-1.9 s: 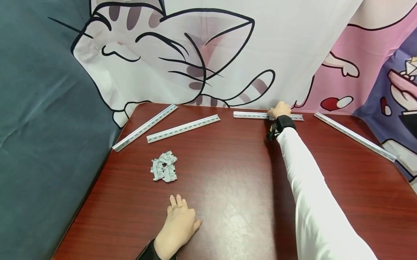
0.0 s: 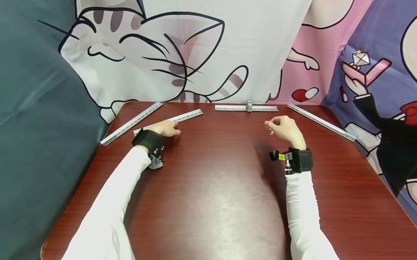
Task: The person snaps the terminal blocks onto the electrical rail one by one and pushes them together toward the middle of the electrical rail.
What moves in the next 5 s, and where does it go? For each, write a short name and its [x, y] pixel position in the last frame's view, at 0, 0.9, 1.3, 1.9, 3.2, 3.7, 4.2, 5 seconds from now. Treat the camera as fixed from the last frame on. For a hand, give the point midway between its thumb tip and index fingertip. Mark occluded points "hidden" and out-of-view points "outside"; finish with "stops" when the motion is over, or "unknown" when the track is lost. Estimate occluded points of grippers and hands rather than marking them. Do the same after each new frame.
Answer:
slotted metal rail: [169, 122] [169, 122] [172, 123] [180, 125] [198, 131] [209, 134] [217, 138] [226, 144]
left hand: [174, 127] [178, 125] [181, 126] [188, 128] [206, 137] [216, 141] [226, 146] unknown
right hand: [260, 126] [259, 131] [259, 131] [259, 132] [257, 134] stops

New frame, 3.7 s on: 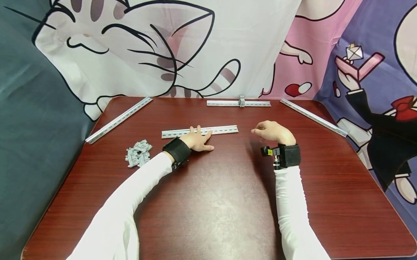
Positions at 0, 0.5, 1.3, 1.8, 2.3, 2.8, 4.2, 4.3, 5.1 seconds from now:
slotted metal rail: [200, 131] [209, 135] [217, 141] [223, 144] stops
left hand: [208, 138] [217, 144] unknown
right hand: [247, 132] [248, 134] [249, 134] [249, 135] [249, 136] [250, 139] [189, 142] [185, 140] [184, 144]

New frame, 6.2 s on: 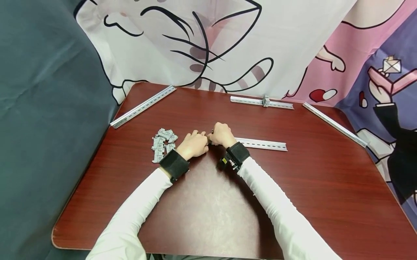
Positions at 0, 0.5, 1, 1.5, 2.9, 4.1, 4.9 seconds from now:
gray terminal block: hidden hidden hidden hidden [179, 132] [216, 136] [223, 138]
left hand: [201, 150] [202, 150] [193, 134] [168, 129] [176, 125] [214, 131] [205, 147]
right hand: [207, 138] [207, 140] [211, 132] [218, 129] [218, 129] [213, 132] [221, 135]

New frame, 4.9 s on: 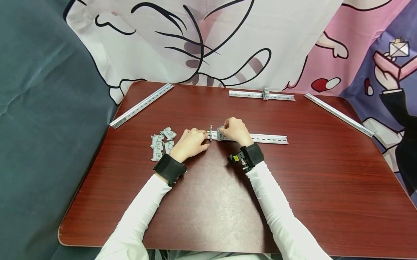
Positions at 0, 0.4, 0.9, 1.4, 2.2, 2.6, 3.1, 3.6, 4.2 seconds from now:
left hand: [202, 144] [205, 143] [205, 144] [205, 144] [204, 145] [198, 137] [174, 128] [168, 135] [170, 129]

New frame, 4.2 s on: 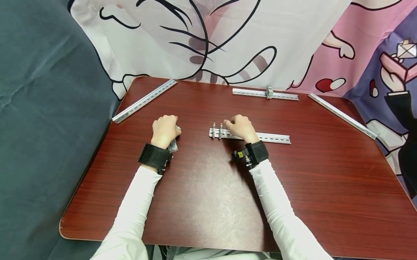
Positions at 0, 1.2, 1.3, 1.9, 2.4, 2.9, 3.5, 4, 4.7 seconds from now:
gray terminal block: hidden [210, 129] [210, 129] [231, 119] [254, 119] [278, 134] [276, 135] [273, 135] [272, 135]
left hand: [173, 125] [209, 120] [209, 120] [205, 141] stops
right hand: [223, 126] [207, 129] [207, 129] [229, 121] [254, 122] [275, 135] [274, 136] [269, 136] [270, 136]

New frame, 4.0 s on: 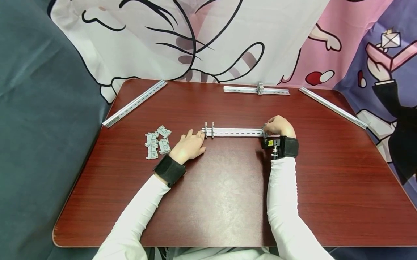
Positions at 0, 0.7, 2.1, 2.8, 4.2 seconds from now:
gray terminal block: [265, 131] [264, 131] [264, 131] [257, 130] [250, 130]
right hand: [261, 132] [262, 132] [262, 132] [255, 132] [246, 128]

